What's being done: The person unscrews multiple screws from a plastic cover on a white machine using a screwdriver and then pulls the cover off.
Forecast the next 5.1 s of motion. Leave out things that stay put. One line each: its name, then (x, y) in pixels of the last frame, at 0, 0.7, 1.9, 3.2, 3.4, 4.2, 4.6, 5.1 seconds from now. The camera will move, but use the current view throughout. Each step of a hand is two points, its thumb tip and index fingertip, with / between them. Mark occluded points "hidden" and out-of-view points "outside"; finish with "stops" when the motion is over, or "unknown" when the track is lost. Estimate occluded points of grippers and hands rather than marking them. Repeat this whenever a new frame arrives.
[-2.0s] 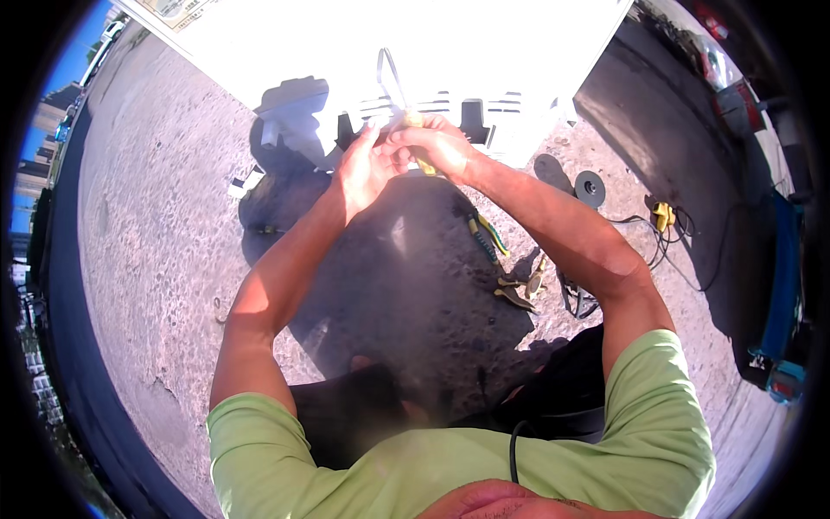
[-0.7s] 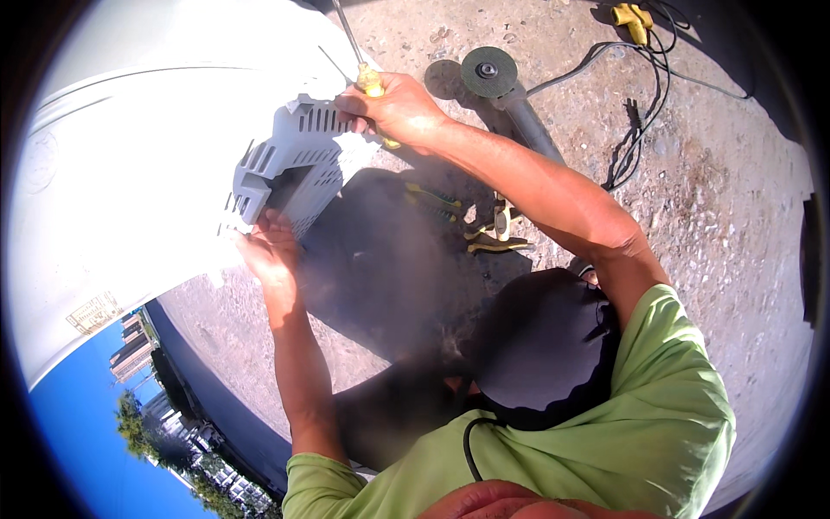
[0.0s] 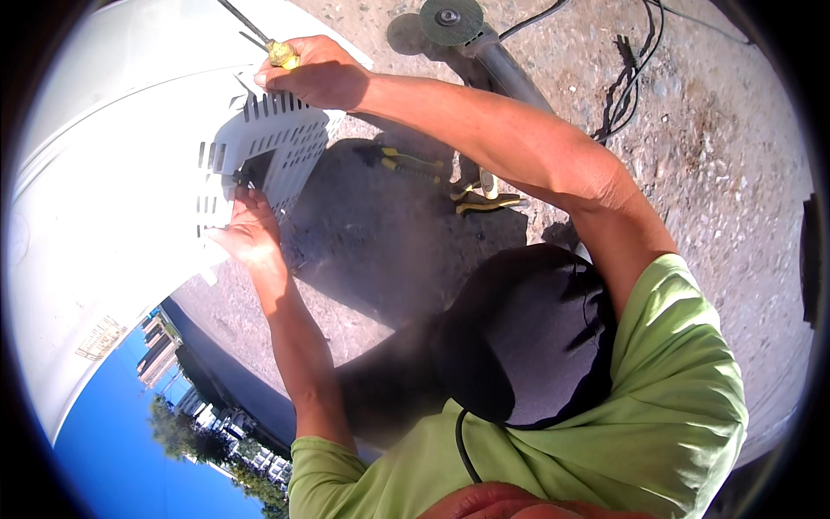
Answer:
yellow-handled screwdriver: (275, 49) (260, 54) (270, 43) (267, 56) (268, 51) (348, 130) (306, 129) (301, 128)
right hand: (257, 81)/(265, 79) (249, 83)/(263, 81) (247, 78)/(263, 92) (247, 83)/(267, 83) (251, 82)/(264, 82) (376, 173)/(354, 116) (333, 170)/(311, 118) (324, 167)/(302, 119)

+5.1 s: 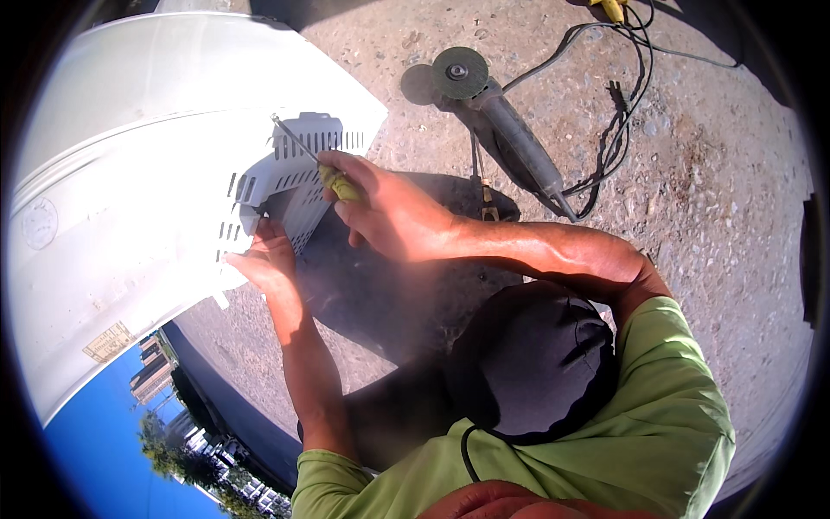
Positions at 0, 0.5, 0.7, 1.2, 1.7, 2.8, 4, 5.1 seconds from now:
yellow-handled screwdriver: (327, 171) (325, 168) (324, 170) (330, 160) (344, 154) (365, 139) (342, 163) (331, 182)
white vented plastic cover: (284, 189) (283, 189) (282, 189) (288, 182) (270, 196) (275, 209) (276, 204) (283, 189)
left hand: (217, 256)/(237, 215) (217, 256)/(237, 215) (216, 256)/(235, 215) (218, 251)/(239, 210) (230, 241)/(242, 196) (241, 235)/(267, 196) (238, 251)/(257, 207) (226, 255)/(239, 215)
right hand: (346, 209)/(327, 163) (346, 206)/(331, 160) (341, 205)/(328, 162) (334, 188)/(336, 169) (348, 145)/(336, 153) (368, 130)/(352, 146) (348, 146)/(338, 180) (341, 161)/(327, 193)

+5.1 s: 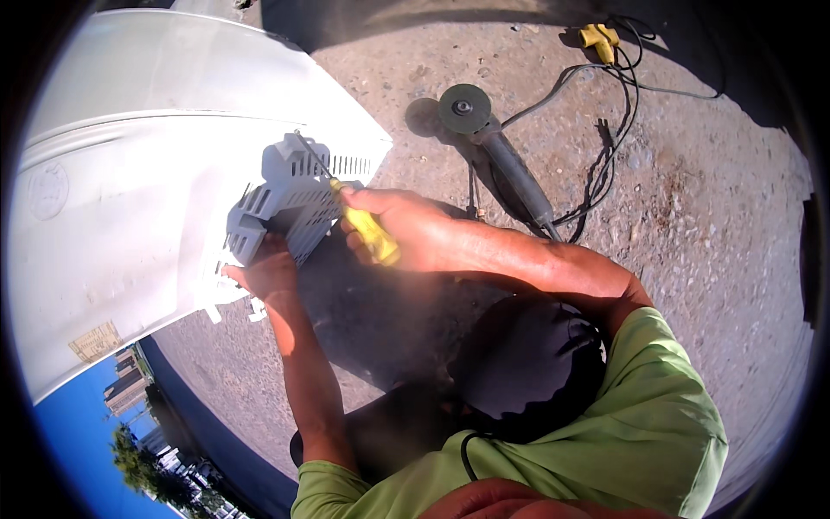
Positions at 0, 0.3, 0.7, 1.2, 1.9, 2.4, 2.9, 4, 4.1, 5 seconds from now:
yellow-handled screwdriver: (345, 201) (347, 197) (347, 197) (350, 197) (351, 194) stops
right hand: (355, 182)/(340, 212) (350, 184)/(340, 211) (356, 183)/(342, 215) (353, 176)/(342, 209) (356, 174)/(344, 209) (358, 176)/(347, 210) (352, 183)/(346, 214) (356, 183)/(363, 208) (358, 175)/(351, 208) (352, 186)/(354, 205)

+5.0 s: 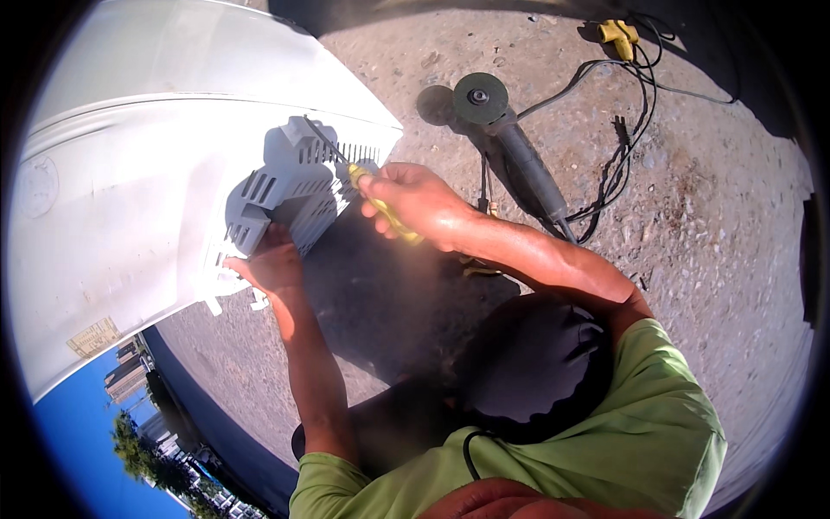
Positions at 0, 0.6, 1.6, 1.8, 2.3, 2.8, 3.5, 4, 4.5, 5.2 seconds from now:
yellow-handled screwdriver: (362, 180) (364, 180) (365, 166) (365, 161) (361, 181) (372, 172) (415, 208) (366, 254) (375, 273) (343, 292)
white vented plastic cover: (289, 196) (291, 196) (290, 195) (290, 196) (289, 196) (291, 191) (287, 217) (283, 227) stops
left hand: (224, 264)/(247, 222) (226, 262)/(246, 220) (226, 259)/(246, 218) (225, 262)/(245, 220) (225, 260)/(248, 220) (227, 258)/(248, 220) (245, 244)/(269, 214) (292, 320)/(295, 315) (310, 317)/(311, 315) (304, 291)/(307, 289)
right hand: (362, 176)/(364, 196) (374, 171)/(357, 205) (379, 188)/(393, 168) (384, 188)/(390, 160) (369, 167)/(353, 165) (368, 164)/(361, 176) (410, 198)/(400, 207) (356, 259)/(370, 255) (369, 280)/(379, 275) (342, 298)/(349, 295)

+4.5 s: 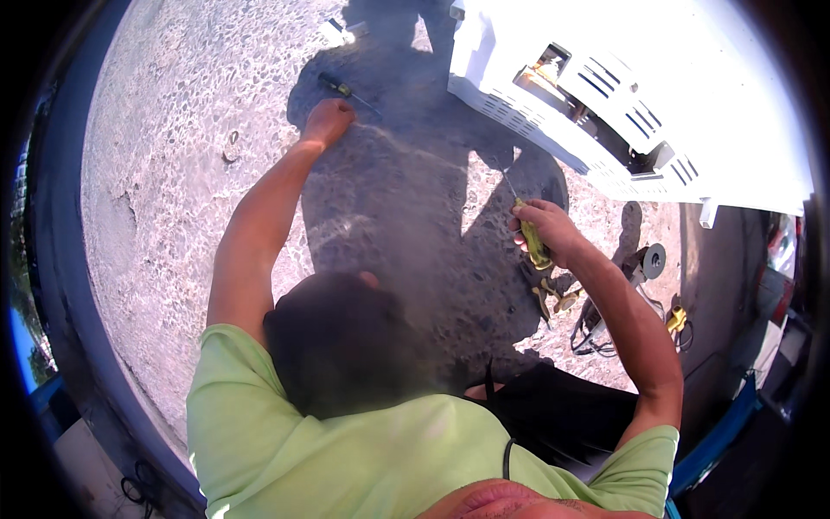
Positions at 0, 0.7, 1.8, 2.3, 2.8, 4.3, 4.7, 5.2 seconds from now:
yellow-handled screwdriver: (523, 214) (486, 181) (436, 154) (434, 146) (404, 163) (412, 170) (417, 163) (416, 160)
small metal screw: hidden hidden hidden hidden (476, 126) (469, 121) (480, 95) (480, 92)
left hand: (351, 113)/(348, 111) (376, 91)/(375, 92) (421, 159)/(422, 157) (436, 174)/(425, 147) (388, 190)/(393, 164) (394, 196)/(395, 165) (402, 192)/(401, 160) (399, 190)/(402, 160)
right hand: (517, 212)/(514, 216) (481, 183)/(476, 185) (431, 168)/(432, 160) (438, 151)/(430, 149) (479, 126)/(477, 122) (476, 116)/(474, 114) (493, 88)/(478, 93) (494, 86)/(476, 89)

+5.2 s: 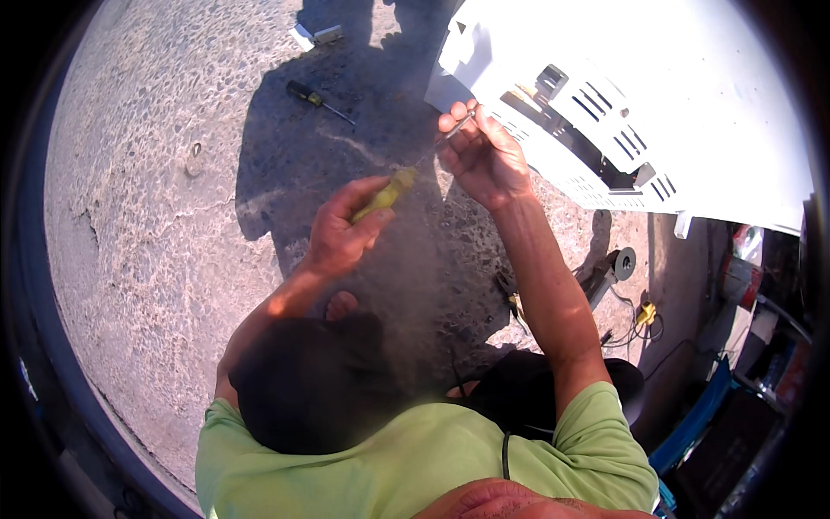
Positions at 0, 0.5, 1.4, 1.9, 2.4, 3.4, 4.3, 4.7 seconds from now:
yellow-handled screwdriver: (402, 180) (402, 179) (415, 102) (404, 82) (401, 75) stops
left hand: (386, 213)/(387, 179) (385, 208)/(389, 181) (404, 131)/(400, 110) (398, 109)/(392, 91) (393, 98)/(386, 82) stops
right hand: (488, 107)/(468, 108) (477, 107)/(461, 107) (469, 42)/(457, 42) (463, 30)/(451, 28) (459, 24)/(448, 22) (458, 14)/(447, 15) (454, 24)/(439, 21) (462, 18)/(450, 15)

